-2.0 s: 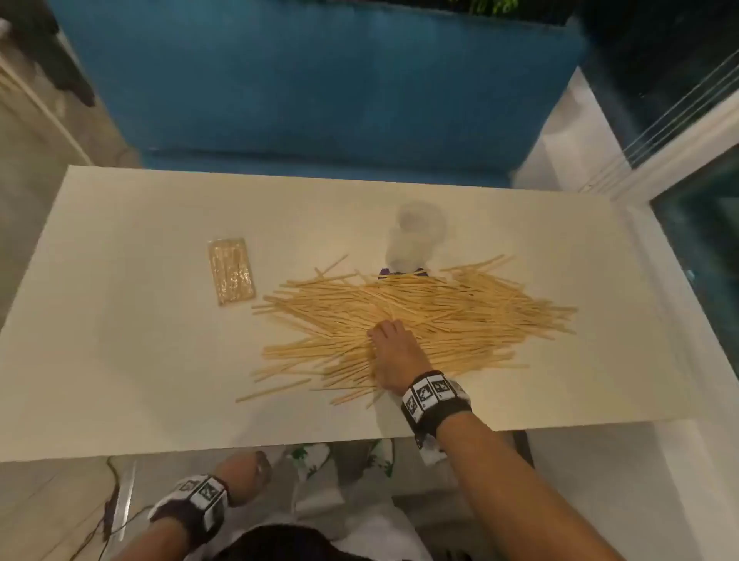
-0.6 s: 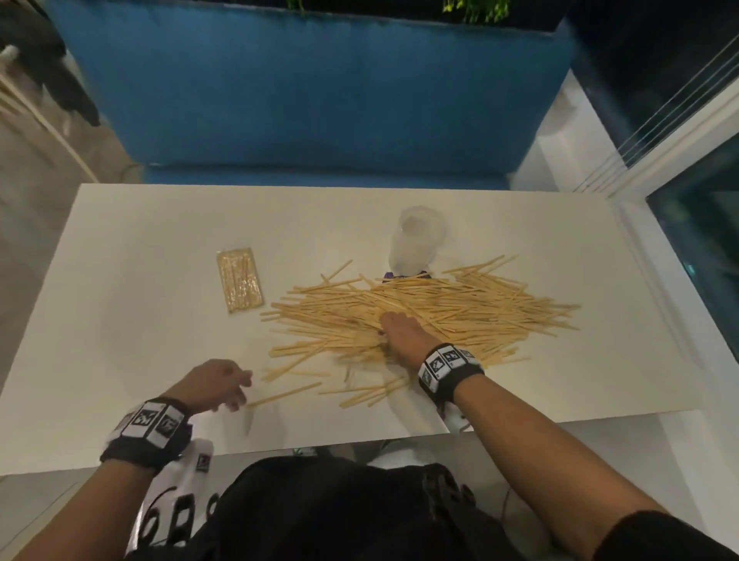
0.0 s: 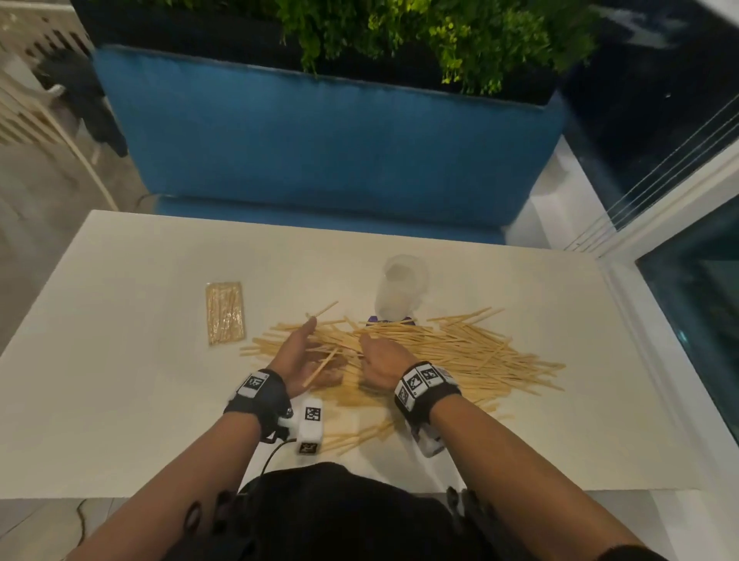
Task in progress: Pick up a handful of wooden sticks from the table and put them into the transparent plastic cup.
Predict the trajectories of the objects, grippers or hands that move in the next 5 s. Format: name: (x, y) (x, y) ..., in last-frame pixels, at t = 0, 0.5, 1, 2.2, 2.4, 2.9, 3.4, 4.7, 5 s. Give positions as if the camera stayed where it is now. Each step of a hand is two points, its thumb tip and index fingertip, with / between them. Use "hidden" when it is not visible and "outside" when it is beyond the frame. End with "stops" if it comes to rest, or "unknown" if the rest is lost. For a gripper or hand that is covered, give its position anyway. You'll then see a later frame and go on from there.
handful of wooden sticks: (346, 350) (355, 343) (341, 361) (341, 347) (343, 346) (342, 344) (343, 343) (368, 316) (369, 313)
left hand: (324, 323)/(335, 345) (316, 367)/(319, 367) (334, 369)/(335, 367) (315, 318)/(326, 339) (320, 325)/(337, 343) (318, 329)/(334, 342) (333, 327)/(345, 340) (372, 321)/(380, 321) (363, 306)/(382, 306)
right hand: (368, 356)/(365, 349) (378, 349)/(378, 353) (350, 368)/(352, 361) (340, 354)/(362, 351) (348, 354)/(368, 355) (356, 350)/(363, 351) (346, 355)/(331, 342) (354, 283)/(355, 321) (364, 277)/(353, 312)

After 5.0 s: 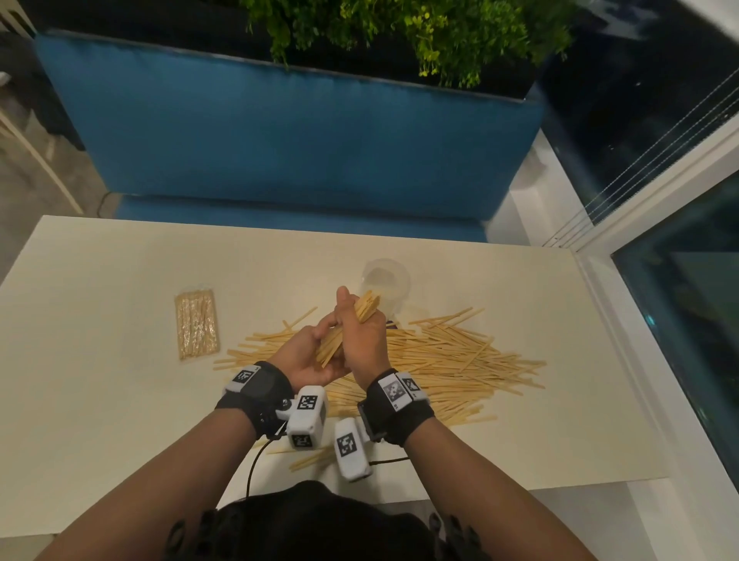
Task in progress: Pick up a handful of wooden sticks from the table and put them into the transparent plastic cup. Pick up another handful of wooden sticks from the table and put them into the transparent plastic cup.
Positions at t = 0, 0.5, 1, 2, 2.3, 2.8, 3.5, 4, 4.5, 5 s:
handful of wooden sticks: (348, 327) (353, 332) (336, 336) (397, 282) (401, 279) (375, 290) (379, 292) (390, 291) stops
left hand: (342, 318)/(361, 317) (340, 331)/(356, 329) (324, 328)/(327, 334) (326, 303)/(332, 312) (384, 306)/(352, 267) (391, 300)/(370, 267) (383, 311)/(363, 269) (292, 397)/(286, 402) (212, 515)/(196, 537) (203, 524)/(191, 551)
right hand: (341, 290)/(330, 328) (323, 310)/(326, 332) (349, 309)/(342, 321) (416, 280)/(415, 276) (414, 270)/(407, 271) (383, 283)/(383, 279) (383, 281)/(380, 276) (344, 370)/(338, 358) (340, 400)/(331, 379) (344, 394)/(335, 378)

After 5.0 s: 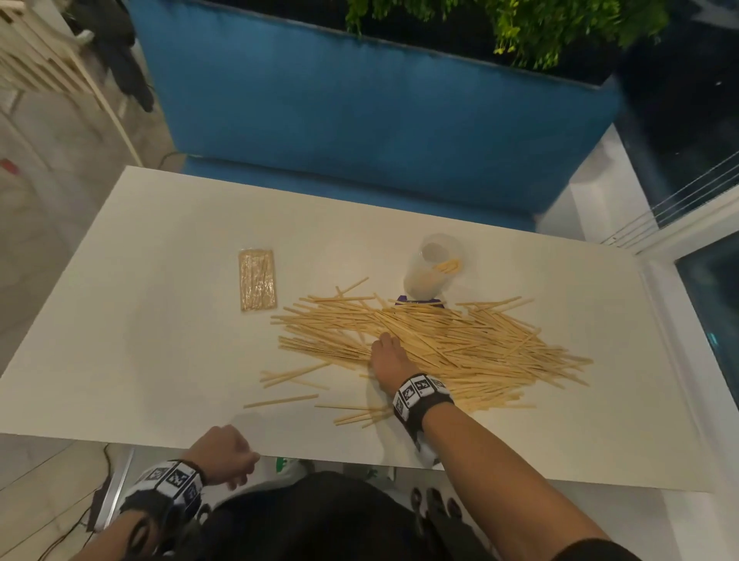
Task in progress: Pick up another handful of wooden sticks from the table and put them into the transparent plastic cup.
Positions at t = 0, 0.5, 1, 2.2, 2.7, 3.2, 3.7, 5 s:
handful of wooden sticks: (364, 353) (372, 328) (372, 318) (369, 316) (363, 319) (364, 313) (370, 314) (419, 284)
left hand: (256, 457)/(246, 478) (294, 328)/(294, 332) (336, 294)/(345, 292) (318, 287)/(330, 297) (347, 313)/(344, 317) (353, 299)/(363, 311) (367, 291)/(379, 310) (406, 298)/(424, 303)
right hand: (390, 362)/(381, 346) (403, 347)/(394, 332) (395, 342)/(389, 331) (383, 342)/(380, 327) (370, 325)/(384, 323) (372, 320)/(375, 316) (374, 319)/(371, 310) (405, 249)/(409, 278)

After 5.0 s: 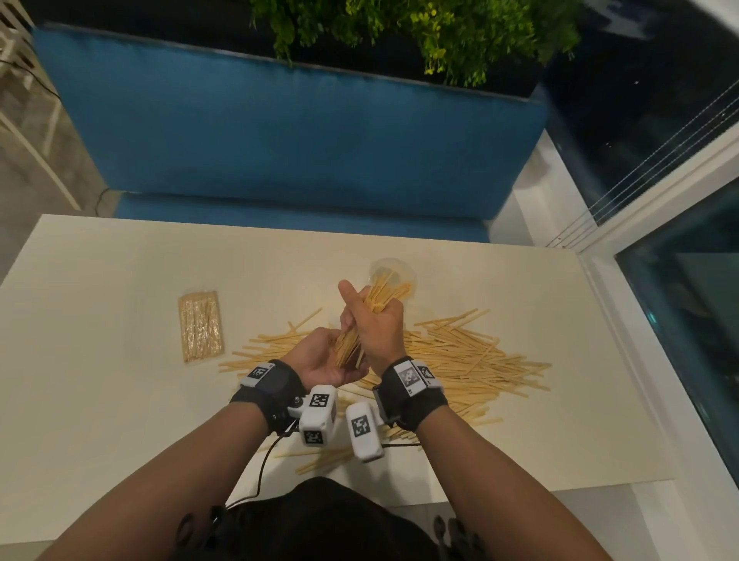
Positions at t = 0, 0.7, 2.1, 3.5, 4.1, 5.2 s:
handful of wooden sticks: (365, 319) (360, 325) (336, 341) (384, 286) (381, 287) (390, 285)
left hand: (355, 333)/(374, 336) (344, 341)/(348, 339) (329, 332)/(328, 341) (402, 298)/(383, 268) stops
right hand: (346, 286)/(352, 316) (337, 303)/(340, 325) (345, 329)/(341, 329) (388, 280)/(381, 277) (392, 297)/(386, 277) (395, 292)/(393, 293)

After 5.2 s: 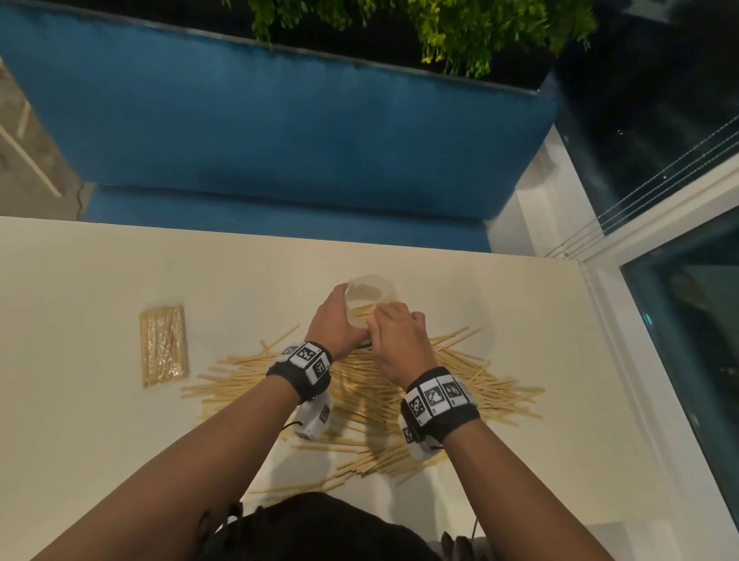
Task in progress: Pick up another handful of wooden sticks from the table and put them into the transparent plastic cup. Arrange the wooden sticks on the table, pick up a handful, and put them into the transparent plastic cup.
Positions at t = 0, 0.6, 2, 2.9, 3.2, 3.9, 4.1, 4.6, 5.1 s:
handful of wooden sticks: hidden hidden hidden hidden hidden (310, 440) (313, 434) (293, 445) (299, 436)
left hand: (380, 326)/(361, 290) (282, 437)/(273, 441) (316, 488)/(308, 488) (290, 461)/(290, 456) (257, 456)/(262, 417) (278, 466)/(283, 442) (276, 450)/(281, 444) (274, 442)/(272, 440) (242, 458)/(230, 473)
right hand: (374, 319)/(373, 317) (400, 437)/(387, 416) (400, 448)/(389, 433) (370, 450)/(355, 428) (337, 451)/(344, 423) (330, 446)/(332, 425) (334, 439)/(338, 422) (307, 462)/(312, 417) (319, 442)/(316, 423)

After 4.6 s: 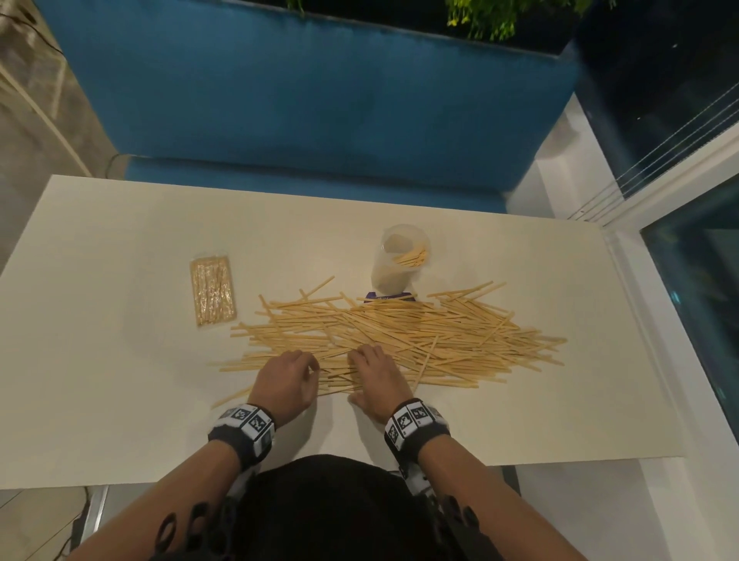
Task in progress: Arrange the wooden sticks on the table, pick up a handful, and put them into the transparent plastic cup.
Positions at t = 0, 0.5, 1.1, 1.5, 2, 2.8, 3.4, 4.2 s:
handful of wooden sticks: (335, 377) (338, 372) (340, 342) (331, 320) (333, 316) (381, 284) (385, 279) (358, 286)
left hand: (318, 373)/(316, 372) (289, 388)/(279, 399) (273, 322)/(281, 333) (291, 310)/(298, 305) (298, 289)/(318, 312) (328, 284)/(350, 307) (370, 288)/(383, 291) (349, 259)/(358, 258)
right hand: (347, 394)/(350, 355) (357, 377)/(353, 362) (362, 359)/(357, 345) (342, 330)/(353, 328) (353, 321)/(359, 322) (366, 249)/(372, 282) (376, 241)/(379, 273) (341, 307)/(345, 310)

